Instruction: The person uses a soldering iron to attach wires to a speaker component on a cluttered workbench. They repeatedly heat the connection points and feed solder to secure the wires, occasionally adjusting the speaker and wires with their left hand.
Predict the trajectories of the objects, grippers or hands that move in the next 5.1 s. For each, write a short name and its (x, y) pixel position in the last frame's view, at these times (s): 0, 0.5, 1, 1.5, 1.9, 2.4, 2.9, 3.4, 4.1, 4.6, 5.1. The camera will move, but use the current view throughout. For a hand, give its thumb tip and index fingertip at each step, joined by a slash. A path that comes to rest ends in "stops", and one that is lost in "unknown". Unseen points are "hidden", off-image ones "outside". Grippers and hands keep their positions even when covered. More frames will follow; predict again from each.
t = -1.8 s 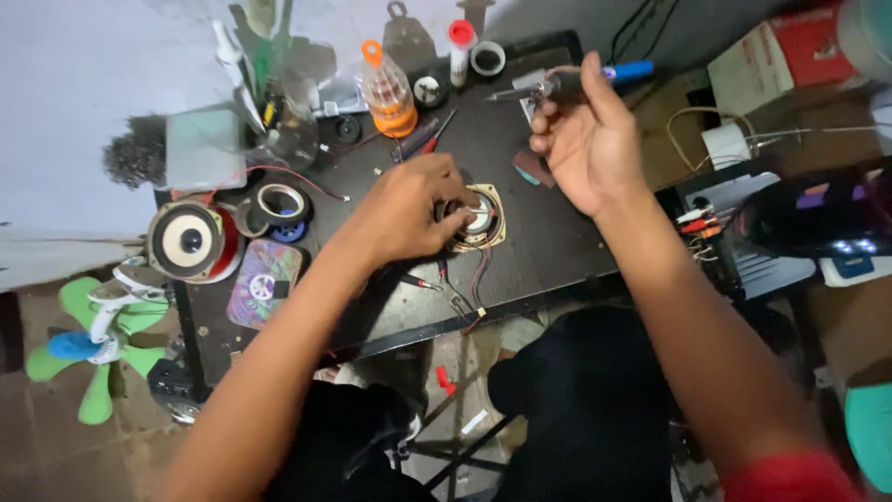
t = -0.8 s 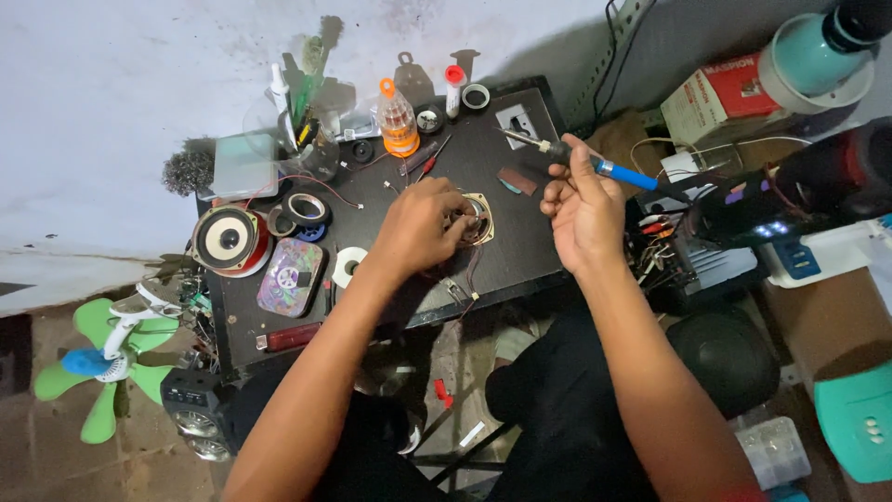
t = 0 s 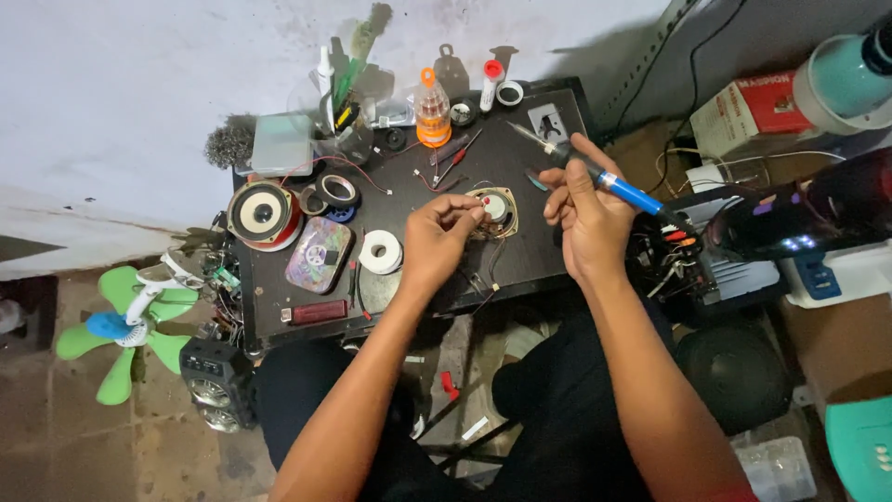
blue-handled soldering iron: (592, 173) (590, 169) (569, 203) (559, 206) (561, 208) (561, 213) (562, 214) (562, 212) (553, 221) (550, 223) (567, 206)
small red component with leads: (485, 201) (456, 185) (482, 214) (498, 227) (499, 232) (499, 234) (500, 235) (496, 232) (484, 237) (482, 237) (505, 222)
left hand: (480, 212)/(481, 201) (454, 198)/(453, 188) (472, 226)/(475, 214) (492, 242)/(488, 225) (489, 244)/(481, 219) (496, 249)/(478, 220) (496, 249)/(478, 221) (484, 237)/(478, 231) (466, 233)/(473, 235) (467, 235)/(474, 236) (492, 238)/(490, 228)
right hand: (576, 160)/(581, 136) (574, 160)/(575, 134) (519, 210)/(554, 152) (513, 227)/(546, 165) (510, 232)/(550, 166) (511, 235)/(553, 172) (512, 235)/(551, 173) (510, 236)/(548, 173) (498, 239)/(535, 182) (494, 239)/(529, 183) (512, 219)/(552, 167)

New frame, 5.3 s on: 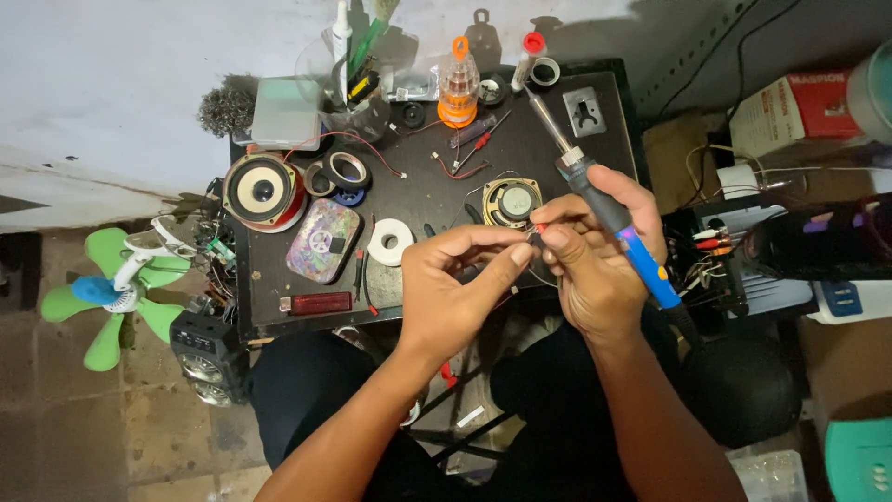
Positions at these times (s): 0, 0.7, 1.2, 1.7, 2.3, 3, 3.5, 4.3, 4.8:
blue-handled soldering iron: (610, 215) (691, 194) (691, 195) (688, 195) (686, 193) (687, 194) (685, 193) stops
small red component with leads: (539, 227) (495, 215) (494, 215) (496, 214) stops
left hand: (528, 247)/(528, 235) (491, 227)/(492, 224) (490, 226)/(493, 230) (492, 224)/(494, 227) (490, 221)/(491, 223) (498, 221)/(500, 224) (500, 226)/(501, 227) (500, 229)/(502, 221) (500, 228)/(491, 200)
right hand: (549, 223)/(598, 170) (642, 195)/(689, 151) (642, 198)/(682, 152) (639, 198)/(678, 153) (638, 193)/(675, 152) (641, 193)/(673, 152) stops

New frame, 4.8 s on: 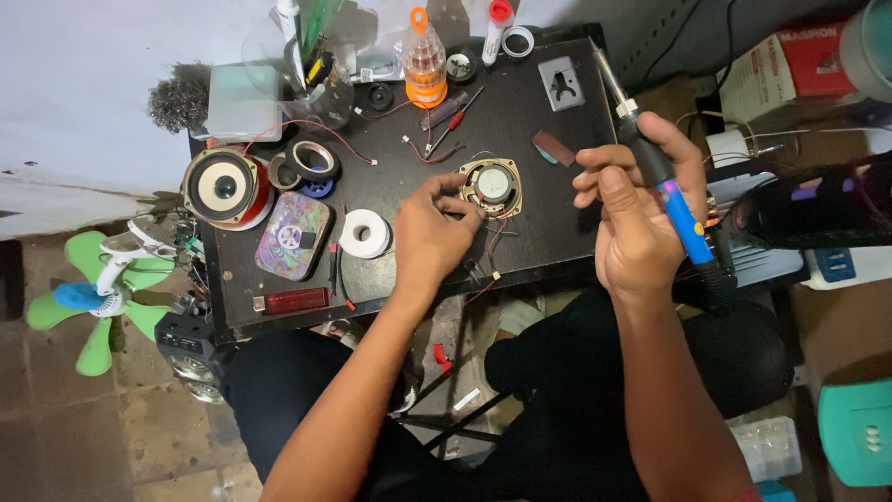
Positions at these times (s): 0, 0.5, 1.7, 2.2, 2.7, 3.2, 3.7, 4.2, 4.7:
blue-handled soldering iron: (656, 165) (656, 168) (655, 169) (656, 169) (657, 172) (658, 173) (674, 163) (655, 161) (640, 139)
left hand: (476, 211)/(466, 183) (469, 208)/(465, 174) (467, 173)/(440, 136) (488, 194)/(460, 156) (488, 182)/(490, 169) (485, 186)/(491, 179) (452, 151)/(457, 141) (487, 158)/(485, 149) (479, 161)/(479, 145)
right hand: (611, 169)/(642, 122) (608, 172)/(640, 122) (604, 171)/(638, 123) (603, 173)/(638, 124) (604, 178)/(640, 126) (604, 177)/(640, 127) (648, 161)/(658, 110) (638, 155)/(643, 120) (617, 132)/(618, 104)

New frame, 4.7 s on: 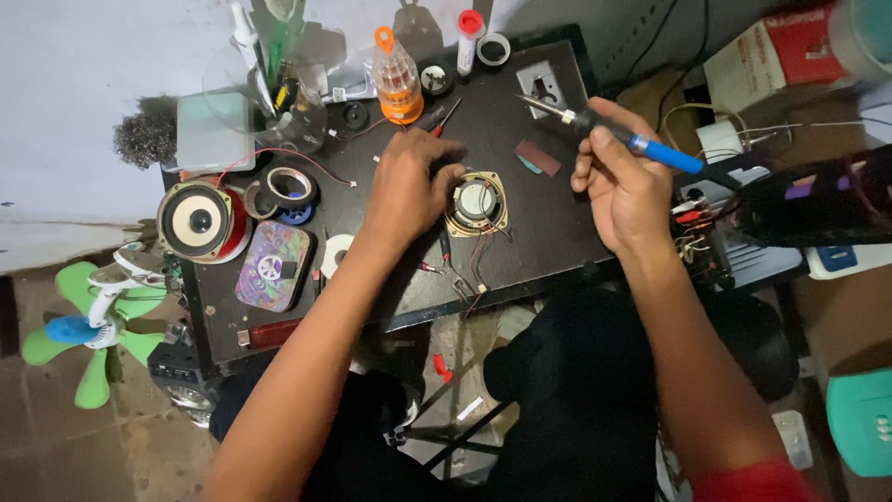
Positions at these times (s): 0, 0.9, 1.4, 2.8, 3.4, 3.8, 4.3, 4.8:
blue-handled soldering iron: (620, 137) (558, 149) (543, 153) (533, 178) (538, 185) (564, 179) (610, 131) (566, 126)
short piece of solder wire: hidden (471, 157) (481, 162) (461, 166) (486, 163) (474, 172) (481, 190) (487, 198)
left hand: (461, 167)/(459, 152) (467, 158)/(464, 163) (467, 165)/(471, 173) (442, 177)/(445, 182) (466, 163)/(470, 169) (459, 169)/(461, 172) (472, 181)/(472, 182) (473, 189)/(482, 191)
right hand: (596, 131)/(597, 102) (511, 164)/(524, 119) (497, 165)/(507, 128) (496, 202)/(500, 153) (490, 213)/(506, 155) (534, 184)/(537, 148) (622, 120)/(576, 120) (563, 104)/(544, 135)

